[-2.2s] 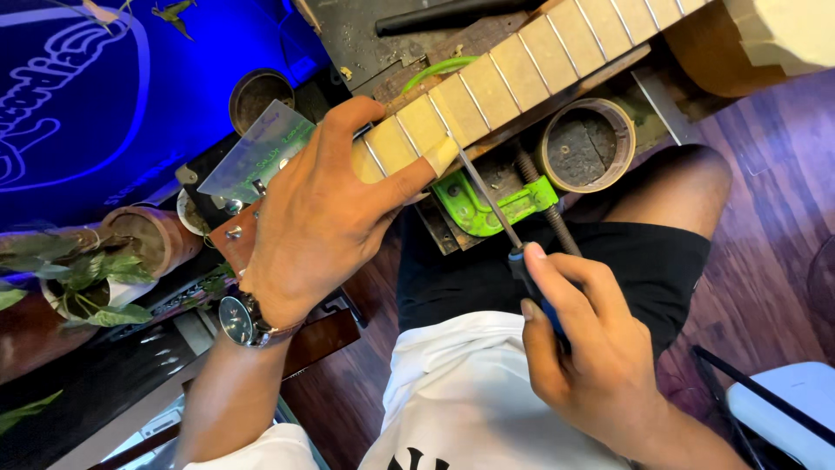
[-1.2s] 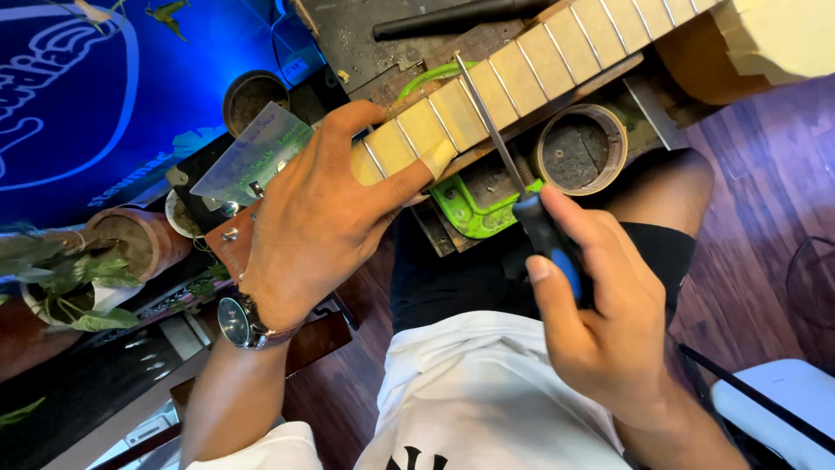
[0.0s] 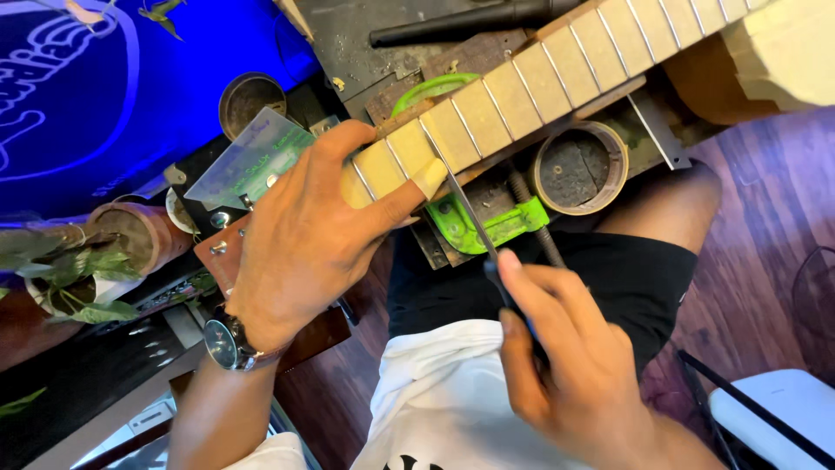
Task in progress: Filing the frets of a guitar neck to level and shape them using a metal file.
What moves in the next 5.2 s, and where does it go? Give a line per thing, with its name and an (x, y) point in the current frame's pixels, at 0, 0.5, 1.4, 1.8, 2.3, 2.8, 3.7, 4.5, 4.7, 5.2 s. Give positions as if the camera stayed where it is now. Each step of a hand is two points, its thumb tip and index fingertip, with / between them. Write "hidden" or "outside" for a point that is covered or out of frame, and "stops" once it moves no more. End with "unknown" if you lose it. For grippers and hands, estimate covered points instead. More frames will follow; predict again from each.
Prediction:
metal file with black and blue handle: (492, 252) (484, 208) (469, 190) (540, 234) (522, 257) (505, 273) (490, 241) (467, 213) (497, 259) (490, 246)
left hand: (391, 206)/(416, 182) (394, 207)/(412, 184) (401, 214)/(413, 189) (377, 197)/(413, 83) (418, 160)/(474, 74) (410, 210)/(418, 190) (425, 215)/(420, 180) (425, 216)/(414, 189) (424, 213)/(414, 183) (426, 216)/(402, 146)
right hand: (513, 315)/(510, 260) (514, 277)/(512, 214) (493, 251)/(486, 187) (560, 300)/(573, 243) (546, 320)/(549, 263) (537, 336)/(530, 275) (521, 310)/(514, 241) (490, 280)/(482, 212) (521, 329)/(517, 269) (519, 314)/(515, 249)

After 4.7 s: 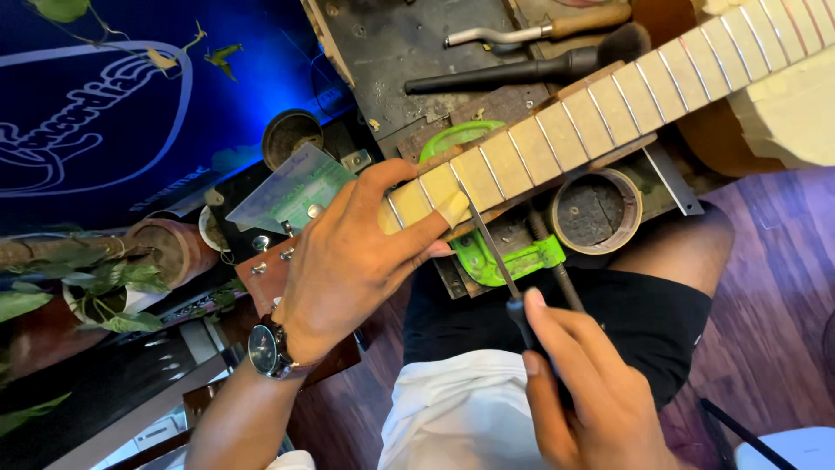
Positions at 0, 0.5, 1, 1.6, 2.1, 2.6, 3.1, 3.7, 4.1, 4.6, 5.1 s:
metal file with black and blue handle: (514, 290) (508, 277) (503, 248) (491, 251) (491, 242) (474, 208) (502, 284) (504, 275) (501, 270) (511, 306) (490, 305)
left hand: (448, 244)/(439, 216) (449, 247)/(430, 182) (445, 244)/(446, 230) (449, 243)/(435, 221) (448, 244)/(441, 224) (447, 239)/(438, 226) (442, 241)/(432, 231) (440, 228)/(437, 218) (445, 239)/(424, 221) (401, 249)/(396, 235) (385, 247)/(413, 233)
right hand: (536, 359)/(534, 301) (534, 344)/(532, 282) (532, 312)/(527, 252) (510, 312)/(506, 250) (513, 301)/(509, 241) (490, 271)/(486, 204) (518, 353)/(518, 293) (521, 342)/(526, 282) (521, 336)/(527, 276) (533, 374)/(541, 312) (524, 366)/(518, 302)

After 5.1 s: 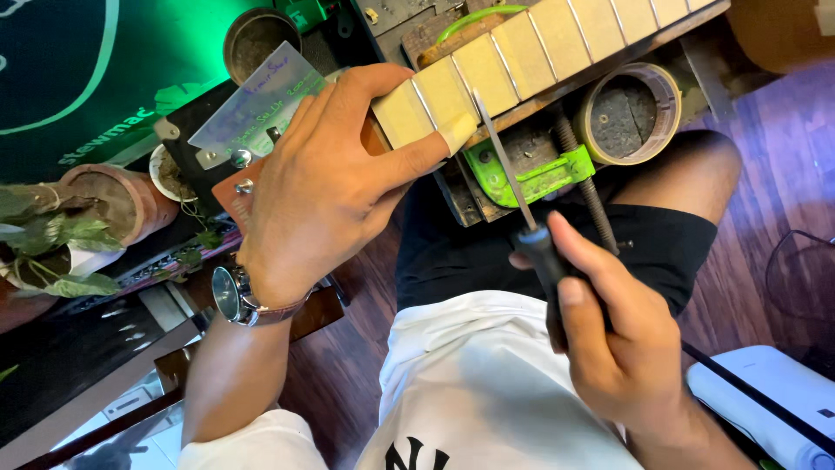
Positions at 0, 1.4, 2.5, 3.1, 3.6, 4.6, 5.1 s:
metal file with black and blue handle: (530, 222) (600, 230) (559, 206) (556, 178) (562, 198) (555, 175) (561, 209)
left hand: (402, 161)/(442, 137) (525, 55)/(439, 117) (451, 138)/(480, 111) (457, 137)/(479, 119) (460, 141)/(473, 123) (472, 141)/(476, 121) (462, 141)/(485, 118)
right hand: (572, 285)/(561, 217) (629, 292)/(628, 232) (601, 264)/(591, 199) (590, 246)/(589, 178) (594, 259)/(591, 196) (601, 242)/(584, 178) (603, 264)/(585, 198)

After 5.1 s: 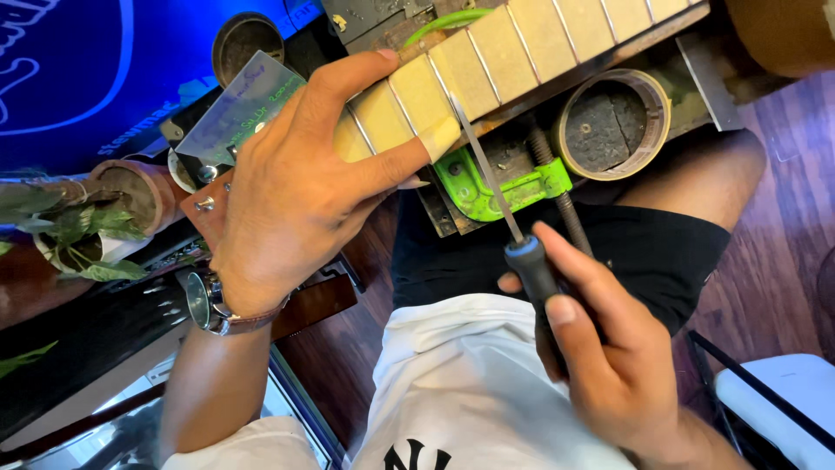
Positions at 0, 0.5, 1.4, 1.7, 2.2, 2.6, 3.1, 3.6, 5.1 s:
metal file with black and blue handle: (517, 234) (512, 225) (500, 213) (494, 196) (510, 244) (494, 214) (459, 120) (526, 260) (490, 262)
left hand: (413, 163)/(430, 141) (415, 162)/(428, 143) (418, 162)/(409, 101) (419, 159)/(416, 104) (418, 165)/(419, 123) (422, 170)/(411, 125) (414, 167)/(426, 137) (380, 192)/(372, 163) (360, 162)/(396, 159)
right hand: (553, 295)/(544, 222) (540, 290)/(542, 221) (523, 296)/(499, 240) (517, 294)/(497, 229) (523, 303)/(502, 239) (509, 277)/(488, 206) (482, 237)/(469, 145) (552, 329)/(562, 262) (516, 313)/(509, 241)

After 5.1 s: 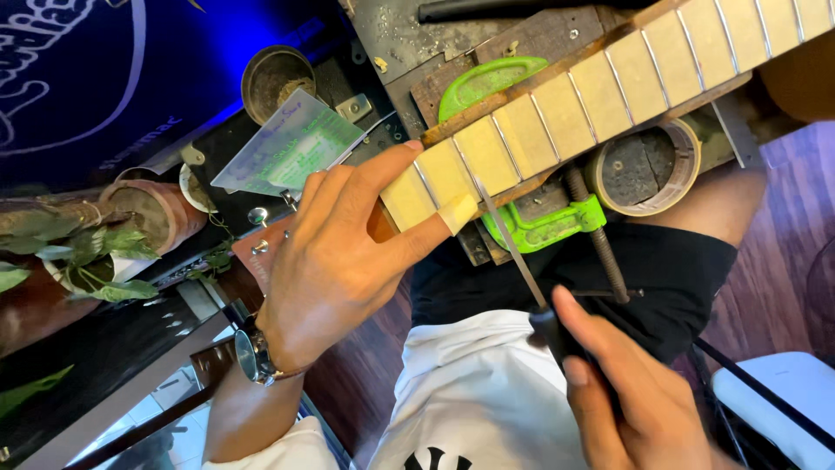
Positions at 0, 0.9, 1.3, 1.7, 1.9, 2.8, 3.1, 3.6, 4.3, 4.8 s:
metal file with black and blue handle: (540, 300) (484, 202) (492, 218) (528, 285) (500, 245) (533, 301) (501, 245) (527, 301) (510, 271) (481, 186)
left hand: (417, 210)/(452, 207) (421, 213)/(440, 203) (417, 213)/(448, 205) (408, 216)/(450, 204) (400, 219)/(456, 207) (398, 210)/(449, 204) (395, 216)/(449, 205) (408, 214)/(447, 204) (418, 214)/(435, 205) (409, 213)/(443, 189)
right hand: (568, 350)/(558, 280) (530, 293)/(517, 215) (530, 306)/(519, 230) (559, 350)/(549, 279) (531, 306)/(523, 242) (564, 361)/(556, 299) (536, 315)/(529, 246) (547, 369)/(541, 294) (527, 347)/(528, 283) (502, 291)/(494, 216)

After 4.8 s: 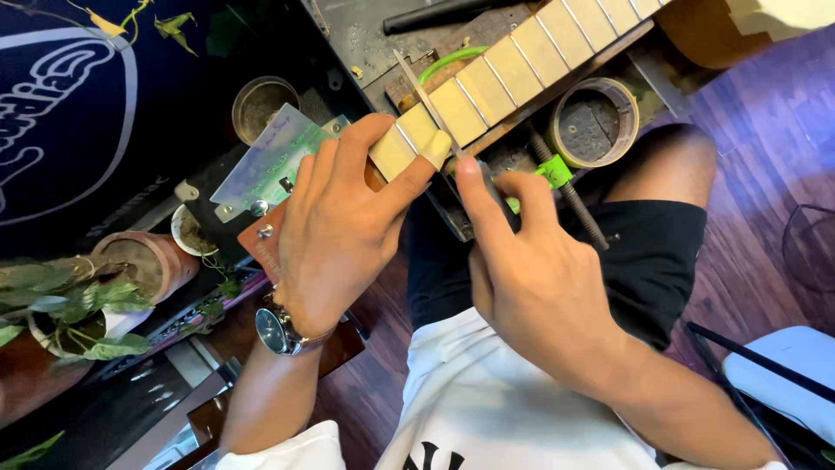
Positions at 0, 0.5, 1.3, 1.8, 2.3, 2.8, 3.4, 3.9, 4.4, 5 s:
metal file with black and blue handle: (461, 155) (505, 223) (499, 211) (457, 155) (456, 157) (494, 207) (482, 189) (507, 238) (473, 188) (477, 214)
left hand: (400, 186)/(428, 156) (396, 181)/(431, 158) (402, 176)/(430, 149) (410, 180)/(429, 153) (411, 179)/(429, 153) (404, 182)/(426, 157) (405, 186)/(429, 151) (381, 189)/(432, 161) (394, 182)/(430, 159) (406, 179)/(421, 172)
right hand: (494, 252)/(476, 177) (531, 289)/(513, 226) (522, 268)/(519, 196) (490, 229)/(487, 153) (498, 250)/(473, 172) (517, 274)/(507, 202) (503, 251)/(500, 181) (531, 301)/(507, 244) (506, 249)/(474, 204) (514, 281)/(476, 224)

